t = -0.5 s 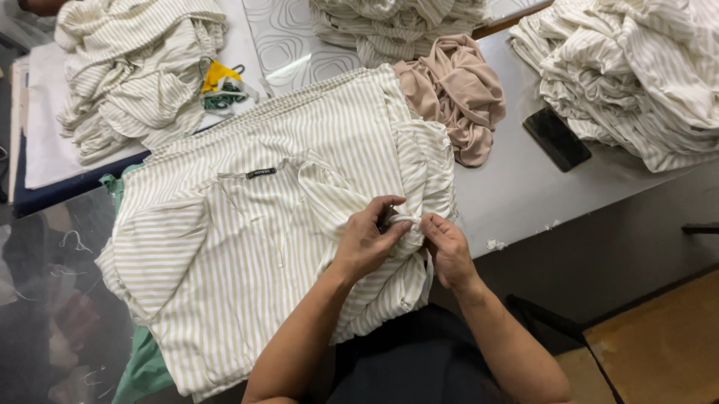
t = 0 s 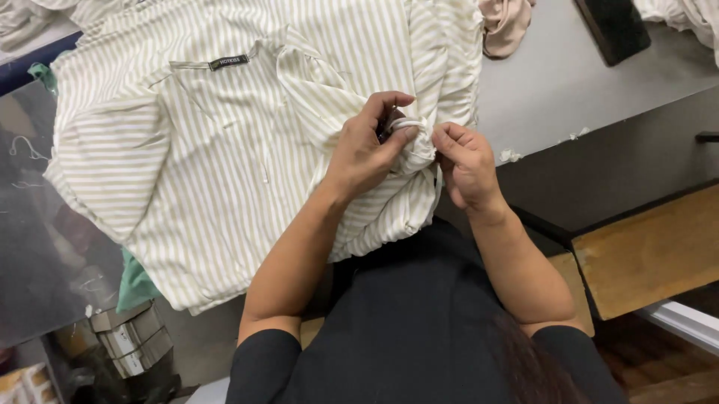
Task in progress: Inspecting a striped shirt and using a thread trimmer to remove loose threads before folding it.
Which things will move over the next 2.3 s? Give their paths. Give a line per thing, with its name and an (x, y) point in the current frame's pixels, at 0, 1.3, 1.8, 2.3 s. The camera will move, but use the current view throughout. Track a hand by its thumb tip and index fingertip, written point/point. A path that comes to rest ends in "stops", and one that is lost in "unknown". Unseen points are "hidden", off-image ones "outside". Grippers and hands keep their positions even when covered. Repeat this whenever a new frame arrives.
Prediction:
striped shirt with black neck label: (256, 171) (257, 170) (230, 177) (223, 196)
small dark thread trimmer: (386, 126) (84, 220) (60, 197) (139, 236)
left hand: (415, 130)/(409, 101) (95, 200)/(101, 228) (69, 185)/(70, 194) (161, 226)/(160, 220)
right hand: (439, 129)/(428, 137) (419, 37)/(423, 48) (196, 271)/(192, 243) (213, 188)/(214, 195)

